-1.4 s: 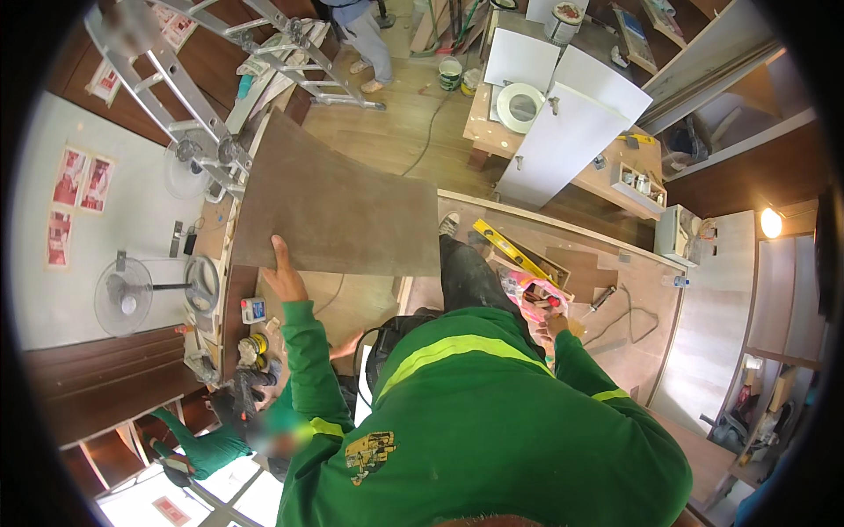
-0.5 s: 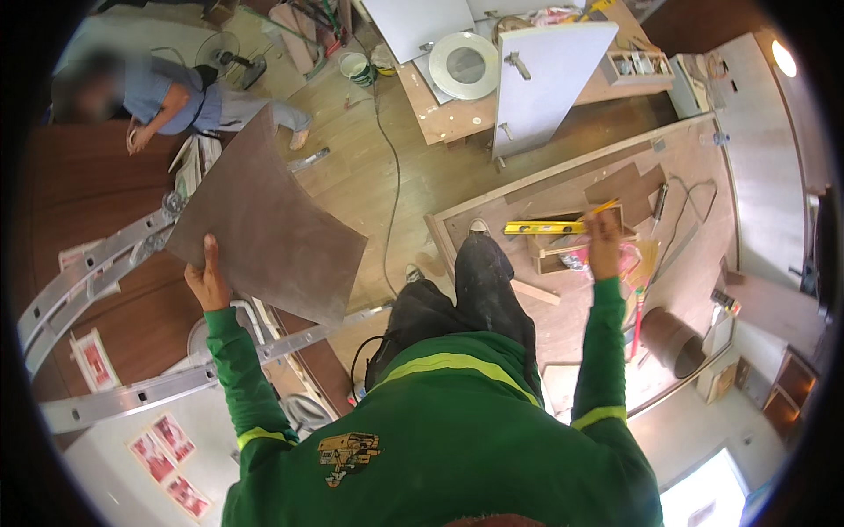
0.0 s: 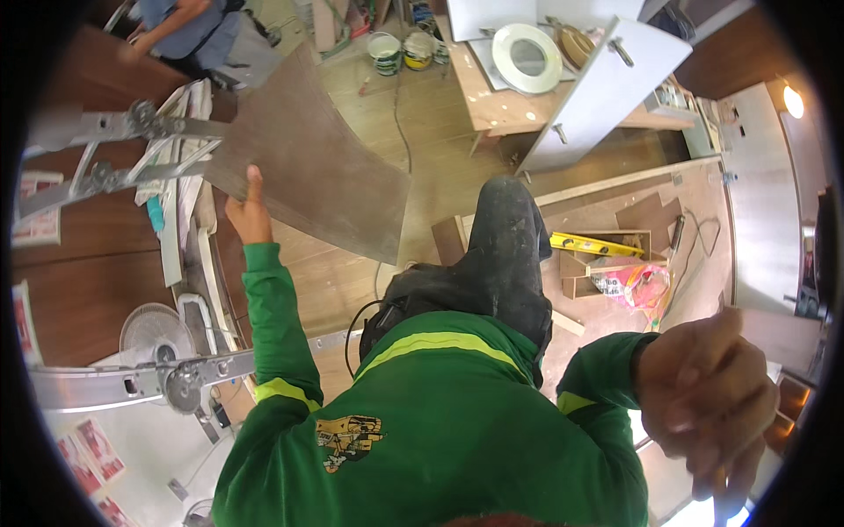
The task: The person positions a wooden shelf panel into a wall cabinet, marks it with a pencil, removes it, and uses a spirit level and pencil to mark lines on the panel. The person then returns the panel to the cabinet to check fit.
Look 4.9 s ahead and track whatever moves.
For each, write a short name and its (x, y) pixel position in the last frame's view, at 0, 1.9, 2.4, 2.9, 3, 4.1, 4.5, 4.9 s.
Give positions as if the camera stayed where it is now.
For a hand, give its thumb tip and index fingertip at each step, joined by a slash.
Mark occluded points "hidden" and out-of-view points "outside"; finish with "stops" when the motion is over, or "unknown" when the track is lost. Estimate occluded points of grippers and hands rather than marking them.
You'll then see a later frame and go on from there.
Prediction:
brown laminate sheet: (306, 171) (282, 14) (284, 16) (335, 88) (341, 92) (353, 94) stops
short orange pencil: (721, 481) outside (420, 17) (423, 28) (418, 31) (441, 31) (412, 46) (413, 47)
left hand: (251, 168)/(248, 165) (251, 20)/(249, 26) (253, 23)/(252, 25) (325, 93)/(325, 89) (333, 96)/(332, 92) (342, 94)/(341, 94) stops
right hand: (688, 506)/(711, 507) outside (414, 19)/(412, 25) (420, 32)/(425, 36) (420, 32)/(424, 36) (435, 36)/(439, 38) (410, 47)/(413, 48) (412, 49)/(414, 53)

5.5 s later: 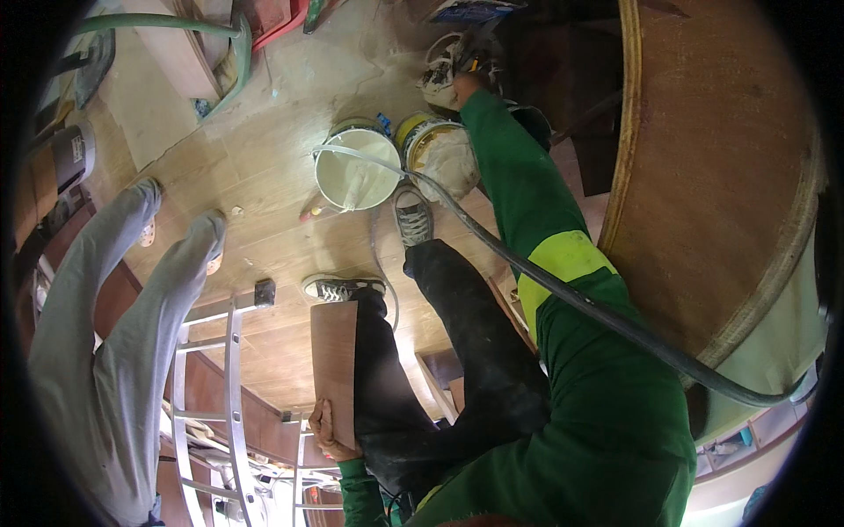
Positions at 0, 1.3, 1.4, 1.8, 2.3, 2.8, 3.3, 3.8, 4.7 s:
brown laminate sheet: (334, 369) (333, 375) (333, 376) (332, 368) (343, 355) (306, 351) (314, 444) outside (496, 472)
short orange pencil: (472, 65) hidden hidden hidden hidden (484, 215) (453, 448) (486, 495) (434, 502)
grey utility knife: hidden hidden hidden hidden (475, 83) (476, 183) (433, 455) (474, 497) (436, 500)
left hand: (338, 416)/(329, 402) (328, 414)/(321, 401) (328, 413)/(320, 400) (325, 411)/(318, 397) (331, 409)/(325, 395) (293, 442)/(288, 430) (275, 522)/(278, 518) outside (537, 499)/(545, 483)
right hand: (451, 88)/(456, 87) (467, 77)/(470, 83) (467, 80)/(466, 86) (478, 67)/(476, 71) (484, 69)/(486, 68) (494, 190)/(487, 197) (440, 456)/(428, 451) (489, 495)/(480, 492) (437, 503)/(433, 497)

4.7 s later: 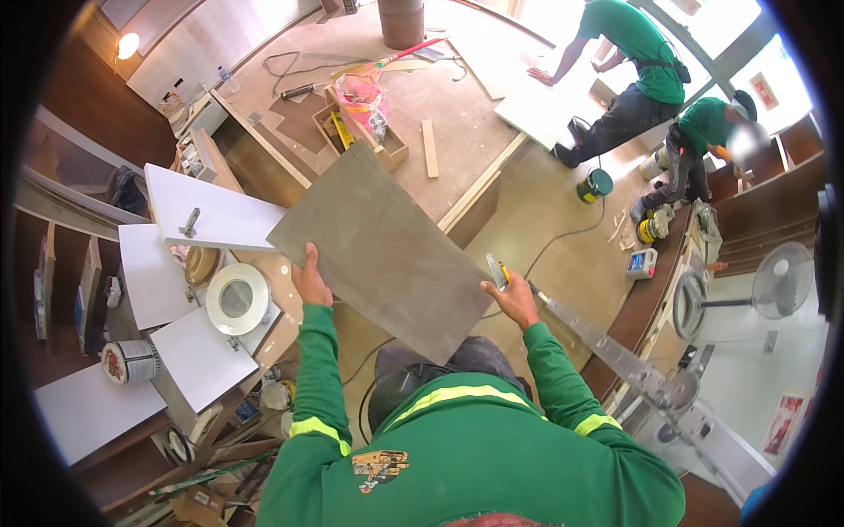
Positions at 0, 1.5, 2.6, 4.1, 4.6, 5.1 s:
brown laminate sheet: (380, 253) (451, 103) (451, 103) (431, 130) (423, 148) (420, 157)
short orange pencil: (505, 273) (501, 129) (454, 173) (480, 154) stops
grey utility knife: (497, 273) (502, 135) (450, 170) (471, 163) stops
yellow spirit level: (343, 130) (345, 176) (393, 123) (452, 104) stops
left hand: (312, 244)/(307, 237) (353, 203)/(342, 207) (429, 192)/(422, 203) (457, 112)/(445, 103) (446, 112)/(429, 101) (447, 110)/(431, 97)
right hand: (485, 285)/(498, 274) (493, 140)/(497, 141) (453, 174)/(455, 176) (474, 137)/(480, 128) stops

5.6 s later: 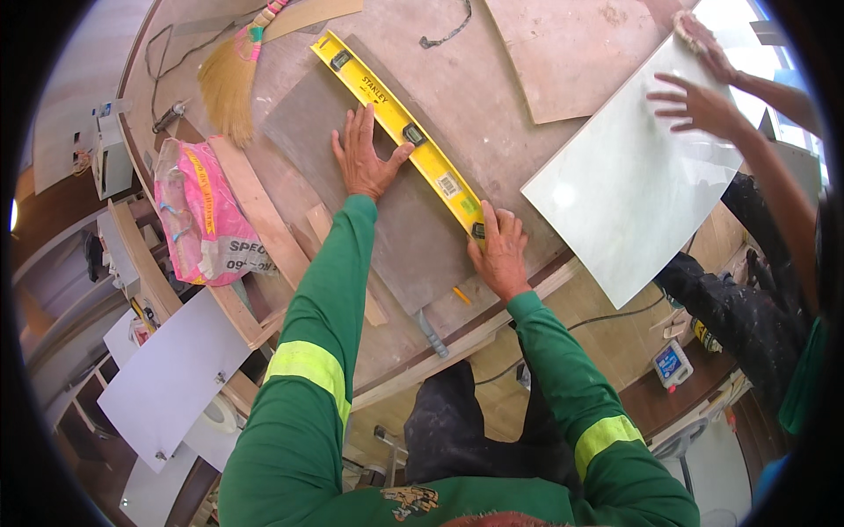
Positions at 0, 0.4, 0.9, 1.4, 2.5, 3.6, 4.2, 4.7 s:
grey utility knife: (431, 333) (431, 333) (431, 333) (431, 333) (431, 333) (417, 316) (438, 107) (377, 76)
yellow spirit level: (409, 136) (410, 136) (424, 149) (429, 159) (449, 176) (434, 168) stops
left hand: (415, 149)/(366, 106) (413, 148)/(370, 108) (411, 144)/(376, 105) (422, 153)/(373, 94) (426, 153)/(368, 96) (430, 159)/(376, 104) (433, 157)/(379, 99) (441, 158)/(381, 102)
right hand: (473, 243)/(488, 203) (473, 244)/(485, 205) (485, 266)/(510, 235) (487, 265)/(508, 243) (497, 264)/(520, 248) (418, 331)/(425, 319) (425, 122)/(443, 115) (388, 91)/(396, 77)

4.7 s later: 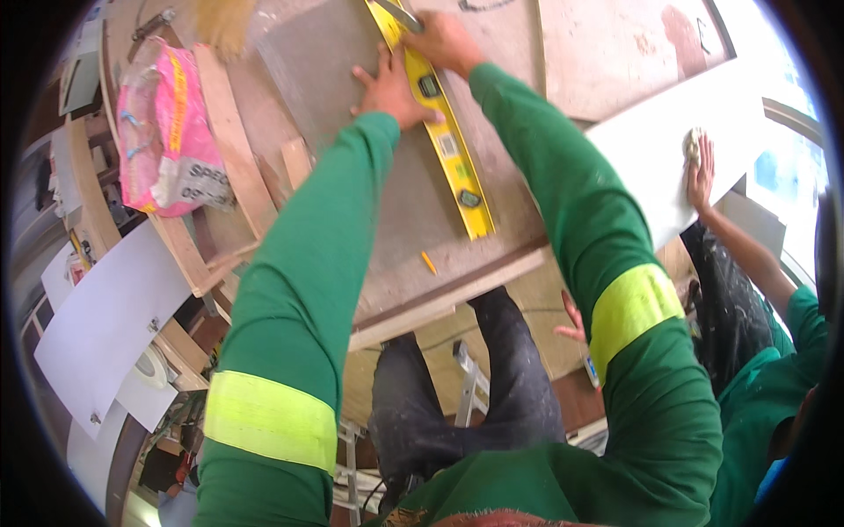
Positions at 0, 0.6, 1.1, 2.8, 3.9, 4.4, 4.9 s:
grey utility knife: (401, 17) (401, 12) outside (497, 225) (485, 189) (486, 193) (486, 197)
right hand: (405, 36)/(415, 25) (404, 32)/(412, 24) (402, 10)/(412, 6) (500, 255)/(508, 244) (486, 220)/(494, 208) (510, 261)/(513, 257) (490, 224)/(497, 221)

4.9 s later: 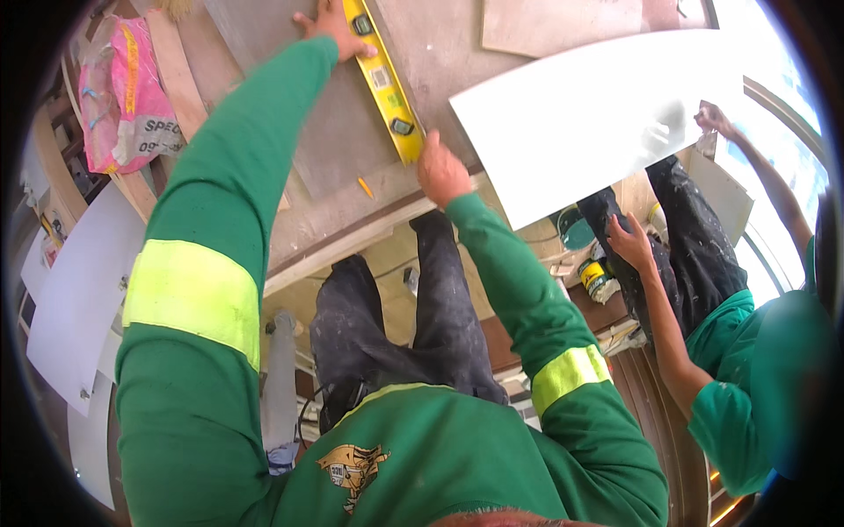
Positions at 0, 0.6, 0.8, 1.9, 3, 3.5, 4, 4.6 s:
grey utility knife: (421, 128) (419, 112) (406, 84) outside (414, 117) (428, 154) (438, 167) outside
right hand: (425, 153)/(432, 150) (427, 139)/(433, 135) (441, 189)/(446, 187) outside (420, 138)/(425, 132) (436, 180)/(439, 175) (444, 187)/(450, 182) outside

